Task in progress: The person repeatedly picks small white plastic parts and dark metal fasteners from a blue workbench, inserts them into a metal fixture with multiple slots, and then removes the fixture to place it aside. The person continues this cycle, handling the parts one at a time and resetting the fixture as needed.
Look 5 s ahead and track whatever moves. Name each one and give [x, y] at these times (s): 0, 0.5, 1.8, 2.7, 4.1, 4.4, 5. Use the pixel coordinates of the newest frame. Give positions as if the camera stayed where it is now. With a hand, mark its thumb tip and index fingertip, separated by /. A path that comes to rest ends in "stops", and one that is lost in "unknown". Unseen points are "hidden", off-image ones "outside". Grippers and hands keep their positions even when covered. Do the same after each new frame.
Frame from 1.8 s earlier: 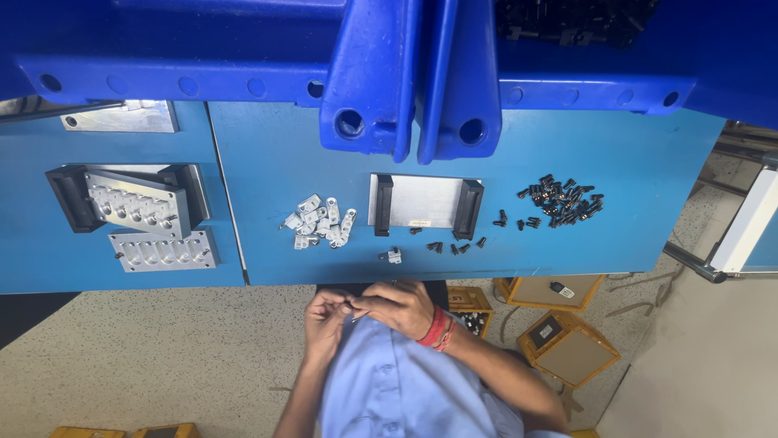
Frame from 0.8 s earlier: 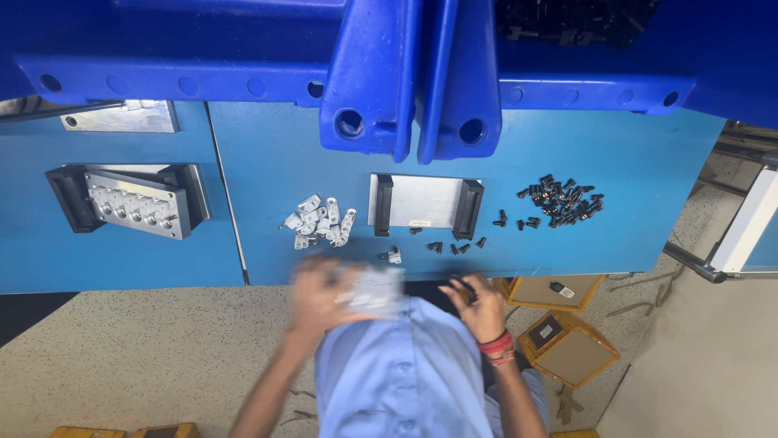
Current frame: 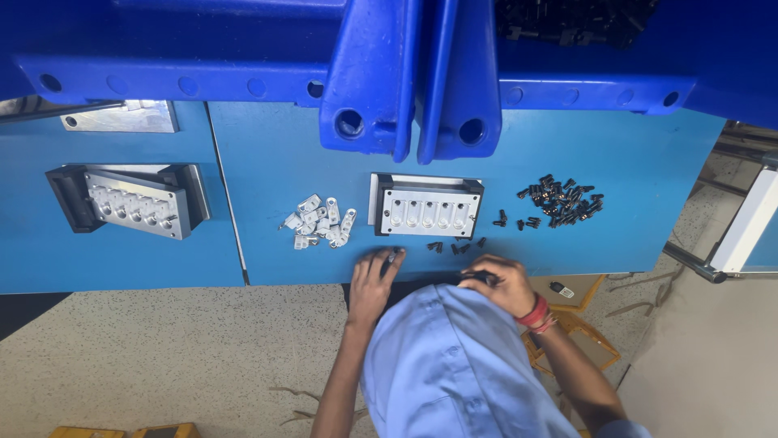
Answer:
slim black hand tool: [479, 277] [443, 300] [415, 294] hidden [416, 251] [414, 251] [403, 277]
small white plastic part: [395, 254] [398, 217] stops
small white plastic part: hidden hidden hidden [380, 280] [415, 214] stops
small white plastic part: hidden hidden [358, 234] [358, 234] [372, 260] [376, 261] [373, 278]
left hand: [387, 270]/[400, 251] [398, 230]/[396, 206] [355, 247]/[349, 242] [382, 285]/[387, 266] [378, 266]/[371, 253] [382, 264]/[379, 248] [374, 288]/[378, 265]
right hand: [463, 285]/[467, 273] [426, 301]/[431, 288] [394, 301]/[402, 288] [414, 321]/[410, 312] [407, 249]/[419, 238] [408, 251]/[412, 243] [378, 289]/[384, 279]

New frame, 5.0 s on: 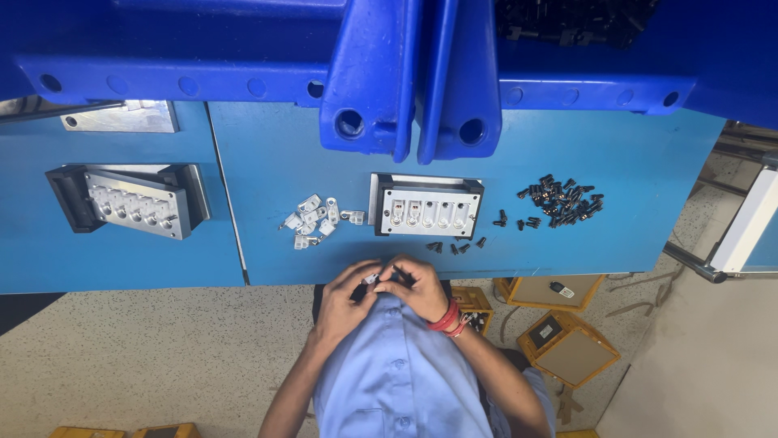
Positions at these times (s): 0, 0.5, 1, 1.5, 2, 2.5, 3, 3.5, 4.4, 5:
slim black hand tool: [402, 276] [416, 283] [423, 315] [425, 290] [440, 248] [432, 289] [421, 302] [409, 316] [469, 248] [447, 274]
small white plastic part: [372, 277] [384, 282] [388, 279] [409, 279] [431, 214] stops
small white plastic part: [355, 218] [355, 218] [355, 218] [355, 218] [363, 240] [388, 273] [377, 288] [378, 283] [447, 213] [447, 213]
small white plastic part: [303, 242] [303, 242] [303, 242] [303, 242] [303, 242] [303, 242] [303, 242] [303, 242] [301, 253] [365, 275]
left hand: [373, 287]/[377, 264] [390, 288]/[392, 269] [390, 285]/[396, 263] [402, 312]/[398, 265] [365, 245]/[357, 241] [396, 279]/[395, 259] [383, 294]/[387, 275] [384, 292]/[388, 270] [313, 254]/[296, 250] [399, 286]/[408, 266]
right hand: [377, 288]/[383, 278] [389, 280]/[395, 274] [420, 327]/[414, 317] [402, 291]/[415, 268] [432, 243]/[444, 222] [414, 291]/[413, 278] [401, 287]/[398, 283] [401, 321]/[396, 311] [446, 246]/[458, 227] [417, 294]/[412, 283]

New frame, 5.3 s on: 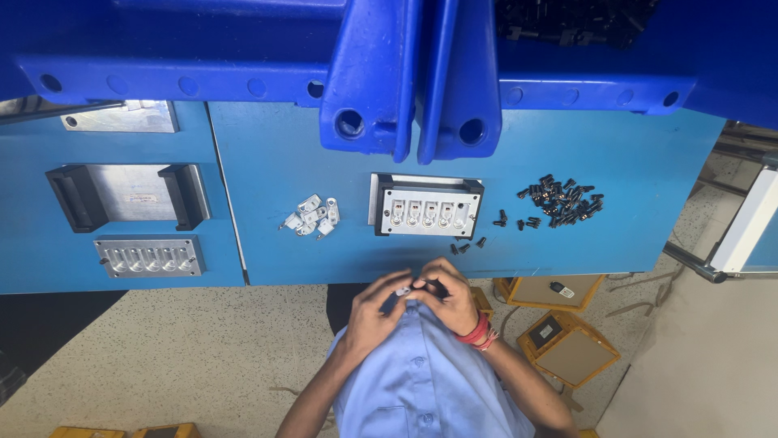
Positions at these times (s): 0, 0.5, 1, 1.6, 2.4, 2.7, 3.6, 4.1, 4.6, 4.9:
five-slot metal fixture plate: [429, 213] [429, 213] [429, 213] [408, 241] [104, 216] [118, 204] stops
five-slot metal fixture plate: [148, 257] [148, 257] [148, 257] [148, 257] [148, 257] [148, 257] [430, 212] stops
slim black hand tool: [435, 288] [423, 319] [459, 293] [495, 263] [410, 272] [419, 274] [493, 264] [461, 259] [452, 272] [446, 280]
small white plastic part: [402, 290] [389, 283] [445, 289] hidden hidden hidden hidden hidden hidden hidden
small white plastic part: hidden hidden hidden hidden hidden hidden hidden hidden [351, 251] [370, 266]
left hand: [403, 296]/[409, 275] [392, 289]/[401, 270] [432, 328]/[429, 267] [392, 254]/[392, 242] [107, 235]/[119, 218] [150, 232]/[145, 222] [471, 245]/[469, 180] [323, 244]/[310, 220] [352, 263]/[347, 245] [377, 287]/[380, 266]
right hand: [411, 292]/[414, 281] [412, 321]/[407, 313] [433, 294]/[446, 268] [464, 270]/[487, 240] [396, 273]/[400, 254] [405, 275]/[409, 258] [478, 261]/[482, 250] [446, 261]/[449, 252] [383, 295]/[384, 287] [388, 296]/[393, 284]

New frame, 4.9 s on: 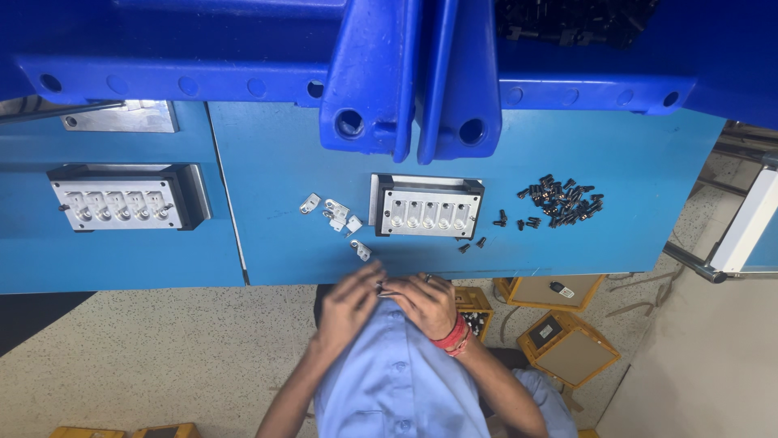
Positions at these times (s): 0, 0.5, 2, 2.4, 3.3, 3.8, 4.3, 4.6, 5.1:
slim black hand tool: [444, 281] [433, 296] [468, 260] [427, 301] [471, 346] [499, 273] [476, 275] [442, 308] [454, 346]
small white plastic part: [368, 266] [405, 295] [400, 213] stops
small white plastic part: [361, 251] [361, 251] [363, 254] [377, 253] [415, 252] [414, 213] stops
small white plastic part: [354, 225] [354, 225] [354, 225] [354, 225] [354, 225] [355, 224] [363, 245] [401, 288] [400, 284]
left hand: [375, 288]/[378, 267] [407, 299]/[412, 279] [364, 266]/[365, 248] [401, 298]/[406, 281] [420, 261]/[418, 240] [363, 234]/[357, 221] [370, 251]/[359, 238] [406, 285]/[402, 279] [407, 288]/[411, 271]
right hand: [386, 296]/[391, 285] [409, 298]/[417, 288] [458, 257]/[465, 245] [411, 302]/[415, 293] [441, 331]/[445, 323] [487, 268]/[489, 255] [460, 267]/[460, 260] [420, 304]/[426, 296] [435, 324]/[429, 319]

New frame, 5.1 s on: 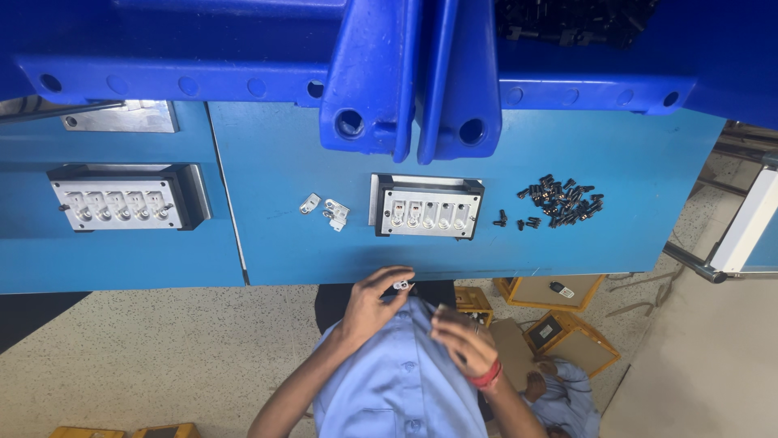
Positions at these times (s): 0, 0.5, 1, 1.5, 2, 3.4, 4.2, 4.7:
slim black hand tool: [455, 347] [470, 298] [483, 257] [468, 278] [430, 324] [464, 267] [446, 287] [436, 298]
small white plastic part: [401, 285] [427, 247] [432, 215] stops
small white plastic part: hidden hidden hidden [352, 240] [412, 297] [449, 254] [448, 215] [448, 215]
small white plastic part: hidden hidden hidden [345, 222] [345, 222] [345, 222] [373, 261] [407, 293]
left hand: [407, 289]/[412, 272] [429, 257]/[426, 237] [353, 231]/[355, 207] [359, 255]/[359, 235] [412, 308]/[416, 285] [392, 271]/[385, 245] [377, 264]/[369, 262] [408, 300]/[417, 282]
right hand: [436, 324]/[430, 320] [463, 320]/[464, 316] [473, 250]/[480, 235] [454, 269]/[460, 265] [418, 312]/[423, 303] [439, 264]/[453, 242] [455, 247]/[459, 243] [416, 296]/[424, 285]

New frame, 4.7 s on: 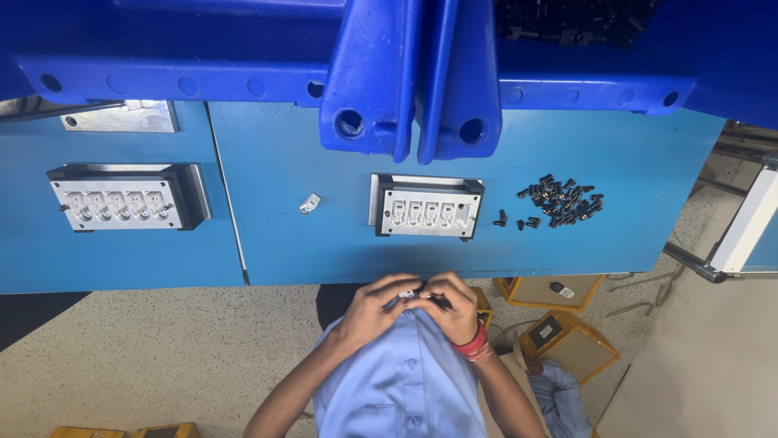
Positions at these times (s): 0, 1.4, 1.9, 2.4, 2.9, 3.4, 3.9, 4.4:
slim black hand tool: [435, 298] [417, 314] [426, 314] [461, 277] [496, 240] [484, 225] [476, 254] [433, 300]
small white plastic part: [406, 293] [395, 284] [415, 282] [433, 281] [464, 216] stops
small white plastic part: [310, 203] [310, 203] [310, 203] [310, 203] [316, 220] [379, 271] [390, 276] [410, 289]
left hand: [408, 300]/[417, 281] [397, 291]/[408, 273] [407, 297]/[418, 279] [406, 312]/[401, 261] [327, 226]/[315, 218] [385, 272]/[376, 266] [398, 282]/[400, 263] [409, 293]/[418, 273]
right hand: [416, 296]/[423, 285] [423, 342]/[418, 330] [425, 329]/[422, 318] [433, 287]/[444, 271] [474, 235]/[486, 218] [458, 228]/[475, 203] [459, 248]/[477, 238] [416, 298]/[424, 287]

